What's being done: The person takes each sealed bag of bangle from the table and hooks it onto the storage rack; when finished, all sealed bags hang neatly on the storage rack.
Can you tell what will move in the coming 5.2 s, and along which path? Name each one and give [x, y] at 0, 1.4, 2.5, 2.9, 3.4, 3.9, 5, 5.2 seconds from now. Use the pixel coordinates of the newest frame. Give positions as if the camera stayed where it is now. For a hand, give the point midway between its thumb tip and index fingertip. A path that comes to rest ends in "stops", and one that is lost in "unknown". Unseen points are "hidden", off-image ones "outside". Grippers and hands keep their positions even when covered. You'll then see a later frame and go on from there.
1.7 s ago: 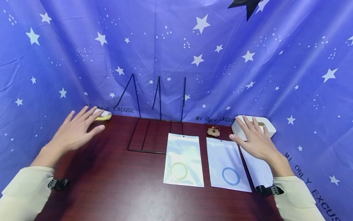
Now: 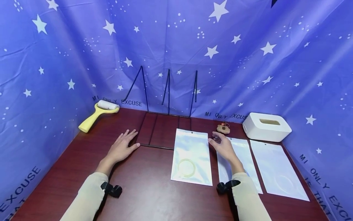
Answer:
sealed bag with yellow bangle: [192, 156] [192, 156] [194, 155] [190, 154] [179, 149] [171, 150] [148, 136] [142, 132]
left hand: [140, 139] [140, 139] [140, 139] [140, 139] [139, 140] [139, 140] [127, 135] [120, 132]
right hand: [214, 136] [209, 140] [214, 137] [214, 137] [205, 134] [195, 132] [174, 121] [167, 118]

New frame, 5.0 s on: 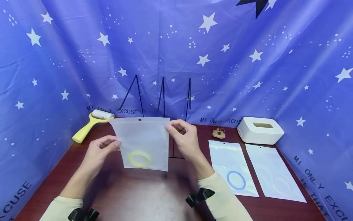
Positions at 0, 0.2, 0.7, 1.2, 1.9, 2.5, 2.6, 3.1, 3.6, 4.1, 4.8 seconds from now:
sealed bag with yellow bangle: [143, 143] [137, 139] [123, 133] [124, 130] [129, 116] [132, 107] [133, 104] [137, 98] stops
left hand: [122, 143] [115, 140] [102, 135] [103, 130] [113, 112] [117, 103] [118, 103] [122, 99] [122, 99] [118, 112] [134, 141]
right hand: [168, 127] [162, 124] [146, 121] [145, 116] [149, 102] [151, 92] [152, 91] [156, 85] [156, 88] [167, 100] [199, 113]

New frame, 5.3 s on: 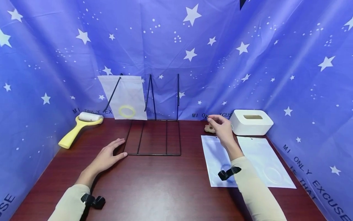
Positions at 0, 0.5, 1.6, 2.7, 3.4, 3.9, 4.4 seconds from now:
sealed bag with blue bangle: [222, 160] [222, 160] [222, 160] [222, 158] [207, 158] [185, 154] [168, 149]
right hand: [211, 118] [231, 131] [234, 141] [236, 137] [228, 133] [211, 135] [195, 131]

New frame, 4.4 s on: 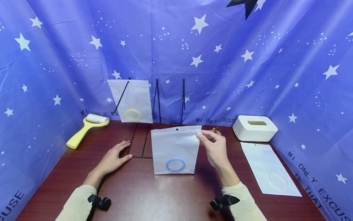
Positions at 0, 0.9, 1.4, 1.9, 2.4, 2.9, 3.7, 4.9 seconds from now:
sealed bag with blue bangle: [175, 150] [161, 144] [154, 140] [153, 137] [153, 131] [154, 121] [155, 109] [156, 104]
left hand: [132, 150] [141, 156] [134, 152] [133, 148] [135, 141] [139, 129] [139, 116] [139, 116]
right hand: [200, 135] [186, 127] [180, 124] [177, 120] [176, 113] [176, 103] [174, 92] [178, 96]

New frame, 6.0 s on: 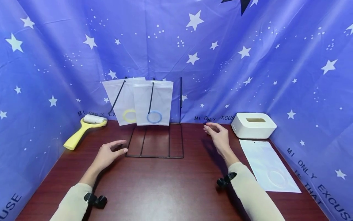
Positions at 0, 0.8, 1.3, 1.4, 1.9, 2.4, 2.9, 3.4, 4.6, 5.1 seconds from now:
sealed bag with pale pink bangle: [267, 165] [267, 165] [267, 165] [267, 165] [267, 165] [263, 166] [261, 165] [253, 161] [217, 152] [203, 149]
right hand: [208, 126] [231, 136] [263, 138] [267, 139] [274, 147] [272, 147] [272, 146] [264, 144] [240, 135] [227, 133]

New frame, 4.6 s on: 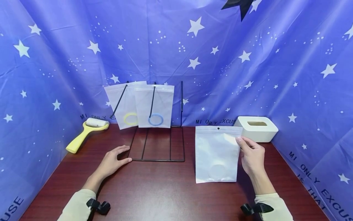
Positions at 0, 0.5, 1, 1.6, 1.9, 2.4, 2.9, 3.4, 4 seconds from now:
sealed bag with pale pink bangle: [217, 154] [204, 151] [195, 150] [187, 148] [184, 142] [182, 136] [182, 129] [182, 121] [181, 113]
right hand: [241, 138] [228, 136] [218, 134] [213, 132] [211, 129] [209, 122] [206, 116] [204, 106] [202, 99]

